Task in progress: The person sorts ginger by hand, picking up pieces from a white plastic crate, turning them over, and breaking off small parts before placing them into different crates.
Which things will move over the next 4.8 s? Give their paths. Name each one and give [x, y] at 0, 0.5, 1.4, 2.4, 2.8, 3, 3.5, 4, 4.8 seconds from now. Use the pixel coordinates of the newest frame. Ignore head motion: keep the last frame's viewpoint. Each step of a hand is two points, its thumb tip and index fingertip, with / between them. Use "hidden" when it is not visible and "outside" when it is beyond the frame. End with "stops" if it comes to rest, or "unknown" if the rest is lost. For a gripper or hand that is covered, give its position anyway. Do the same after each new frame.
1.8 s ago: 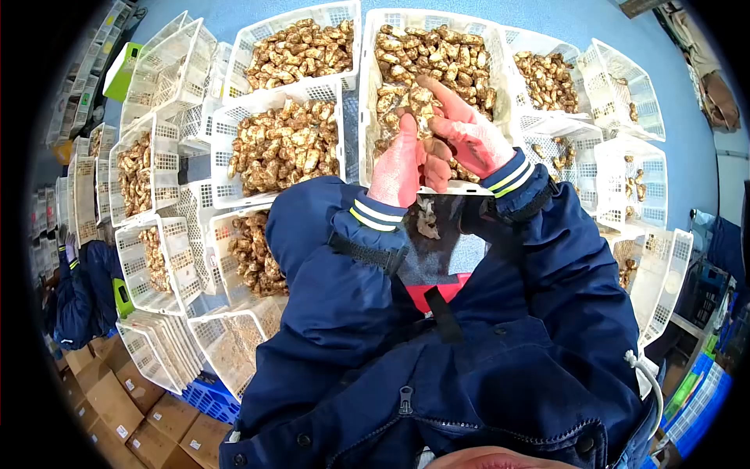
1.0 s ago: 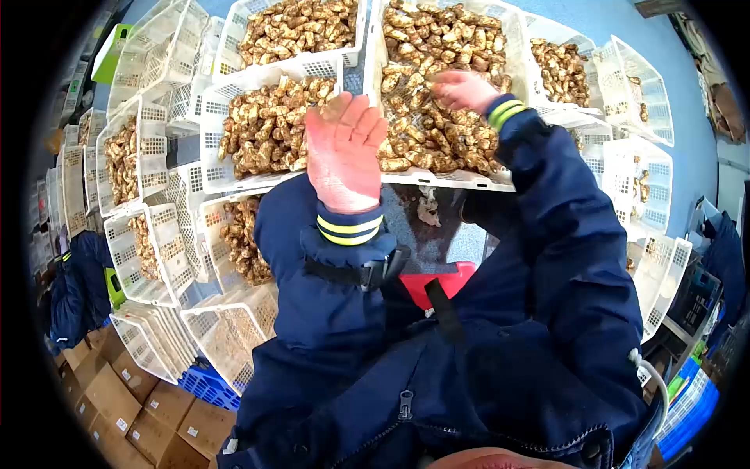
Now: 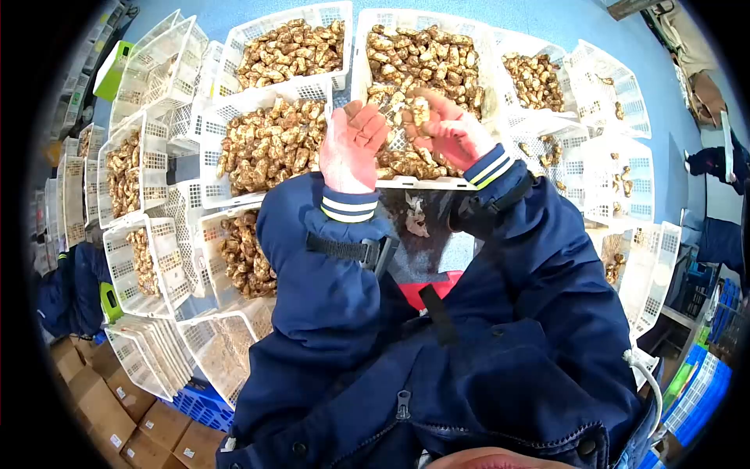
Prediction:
short pale ginger piece: [421, 111] [522, 95] hidden hidden hidden hidden hidden hidden hidden
long pale ginger piece: hidden hidden hidden [418, 117] [444, 117] [445, 116] [443, 115] [444, 111] [446, 129]
left hand: [334, 112]/[357, 102] [337, 109]/[358, 101] [335, 105]/[360, 98] [343, 106]/[360, 99] [422, 136]/[427, 119] [422, 140]/[428, 120] [414, 124]/[439, 130] [426, 130]/[445, 139] [426, 133]/[447, 147]
right hand: [442, 123]/[418, 87] [533, 106]/[521, 81] [411, 141]/[412, 138] [422, 122]/[418, 111] [470, 115]/[459, 83] [457, 124]/[449, 83] [465, 122]/[447, 80] [455, 121]/[445, 86] [549, 64]/[543, 55]

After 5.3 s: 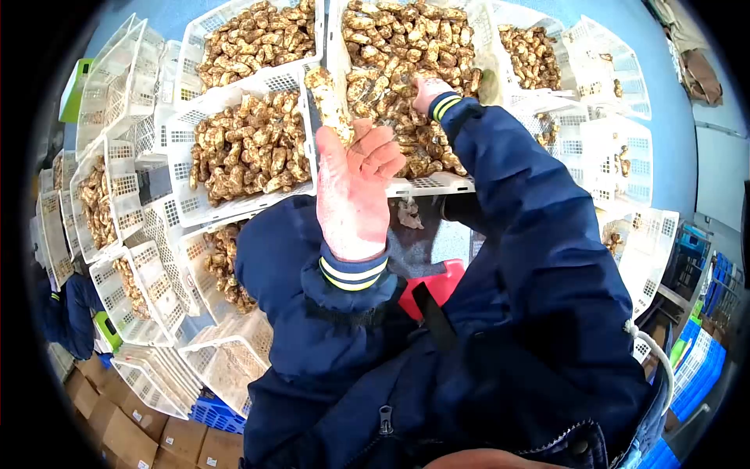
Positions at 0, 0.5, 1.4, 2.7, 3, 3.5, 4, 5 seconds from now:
long pale ginger piece: [329, 104] [433, 116] [421, 75] [617, 131] [620, 123] [631, 130] [615, 129] [604, 150]
stubby pale ginger piece: [414, 84] [487, 131] hidden hidden hidden hidden hidden hidden
left hand: [318, 138]/[364, 123] [414, 138]/[453, 145] [408, 119]/[448, 142] [421, 145]/[441, 150] [425, 139]/[445, 148] [421, 142]/[441, 146] [418, 142]/[439, 146] [413, 141]/[434, 143]
right hand: [412, 92]/[414, 74] [529, 129]/[493, 80] [610, 78]/[603, 73] [628, 136]/[619, 112] [633, 134]/[622, 105] [646, 141]/[633, 112] [630, 134]/[623, 120] [613, 147]/[604, 130]

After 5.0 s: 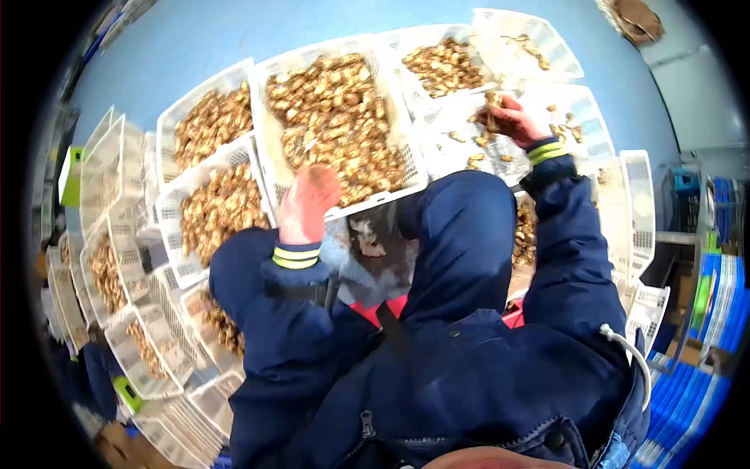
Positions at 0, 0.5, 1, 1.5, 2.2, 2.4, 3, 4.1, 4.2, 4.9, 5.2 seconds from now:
long pale ginger piece: [493, 111] [421, 86] hidden hidden hidden hidden hidden hidden hidden hidden hidden
small brown ginger piece: hidden hidden [326, 121] [400, 68] hidden hidden hidden hidden hidden hidden hidden
slender tan ginger piece: hidden hidden hidden hidden [327, 111] [329, 100] [321, 142] hidden hidden hidden hidden
left hand: [300, 168]/[322, 165] [284, 173]/[301, 165] [277, 167]/[302, 159] [287, 173]/[305, 166] [283, 166]/[305, 158] [291, 166]/[313, 160] [312, 166]/[328, 163] [291, 164]/[315, 157] [293, 164]/[318, 159] [282, 169]/[319, 160] [299, 170]/[310, 161]
right hand: [499, 104]/[488, 94] [423, 82]/[420, 76] [325, 125]/[320, 115] [408, 61]/[397, 61] [328, 115]/[334, 110] [326, 91]/[324, 93] [325, 146]/[310, 117] [326, 130]/[327, 126] [326, 129]/[330, 125] [313, 150]/[298, 135] [304, 142]/[291, 119]

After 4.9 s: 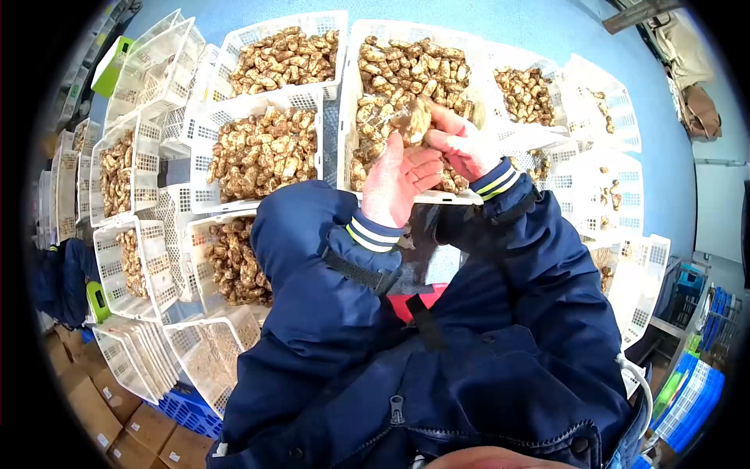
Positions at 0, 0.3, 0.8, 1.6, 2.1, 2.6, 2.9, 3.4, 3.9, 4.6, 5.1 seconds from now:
thick tan ginger piece: [416, 121] [423, 121] [511, 76] hidden hidden hidden hidden hidden hidden hidden hidden
long mottled ginger piece: hidden hidden hidden hidden hidden hidden [415, 100] [417, 113] [420, 115] [415, 117] [410, 124]
left hand: [390, 136]/[426, 142] [406, 145]/[416, 139] [423, 148]/[439, 150] [420, 145]/[441, 146] [417, 143]/[434, 145] [424, 146]/[443, 150] [421, 143]/[440, 146] [394, 138]/[419, 138] [410, 140]/[422, 138] [385, 132]/[424, 137] [393, 134]/[430, 150]
right hand: [435, 132]/[414, 108] [433, 121]/[418, 91] [517, 71]/[502, 69] [434, 113]/[448, 113] [441, 106]/[449, 96] [421, 120]/[420, 108] [417, 108]/[410, 93] [430, 118]/[407, 85] [431, 114]/[414, 86] [427, 109]/[409, 90] [424, 128]/[400, 104]

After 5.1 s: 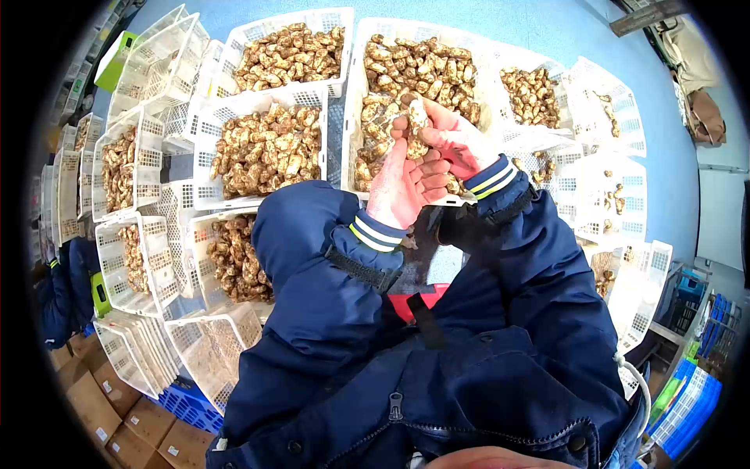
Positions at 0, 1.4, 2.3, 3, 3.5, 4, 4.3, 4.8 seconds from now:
long mottled ginger piece: [416, 127] [430, 142] [430, 144] [404, 126] hidden hidden hidden hidden
brown and cream ginger piece: hidden hidden hidden hidden hidden [422, 66] [432, 64] [425, 97]
left hand: [398, 137]/[435, 153] [409, 142]/[429, 144] [414, 145]/[430, 145] [408, 148]/[392, 124] [399, 141]/[404, 134] [398, 134]/[412, 133] [407, 138]/[420, 137] [411, 147]/[420, 144]
right hand: [430, 131]/[406, 106] [445, 109]/[423, 109] [455, 105]/[436, 106] [423, 128]/[409, 95] [451, 101]/[453, 107] [425, 71]/[419, 56] [438, 57]/[432, 54] [433, 96]/[421, 82]

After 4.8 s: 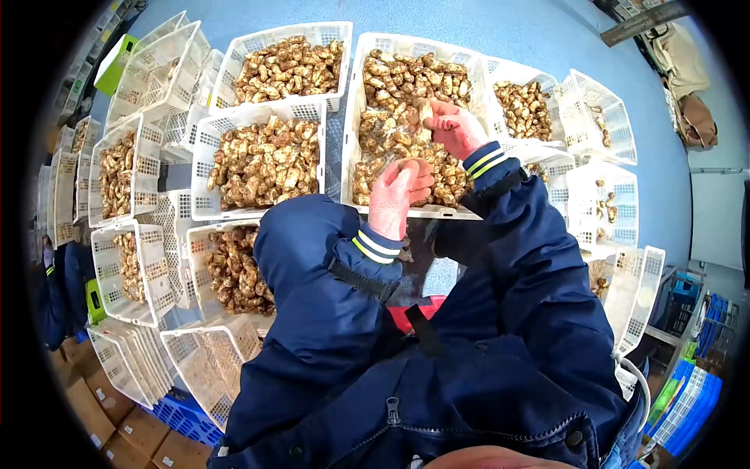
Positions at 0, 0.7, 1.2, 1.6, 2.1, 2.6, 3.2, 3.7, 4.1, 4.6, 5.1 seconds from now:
knobby tan ginger piece: hidden [421, 86] [414, 144] [423, 130] [422, 134] [570, 129] hidden hidden hidden hidden hidden
brown-tipped ginger piece: hidden hidden hidden hidden hidden hidden hidden hidden [447, 80] [443, 107] [461, 79]
left hand: [412, 162]/[420, 158] [411, 149]/[426, 152] [414, 166]/[409, 146] [397, 155]/[415, 151] [409, 164]/[411, 152] [402, 160]/[412, 157] [414, 157]/[425, 160] [410, 156]/[425, 157] [411, 158]/[425, 156] [406, 161]/[417, 160] [416, 157]/[430, 160]
right hand: [432, 112]/[420, 98] [419, 91]/[427, 77] [451, 156]/[426, 120] [428, 150]/[417, 121] [435, 144]/[437, 137] [578, 130]/[573, 121] [460, 75]/[464, 73] [447, 88]/[450, 84] [453, 74]/[450, 58] [462, 102]/[436, 85] [456, 77]/[461, 72]

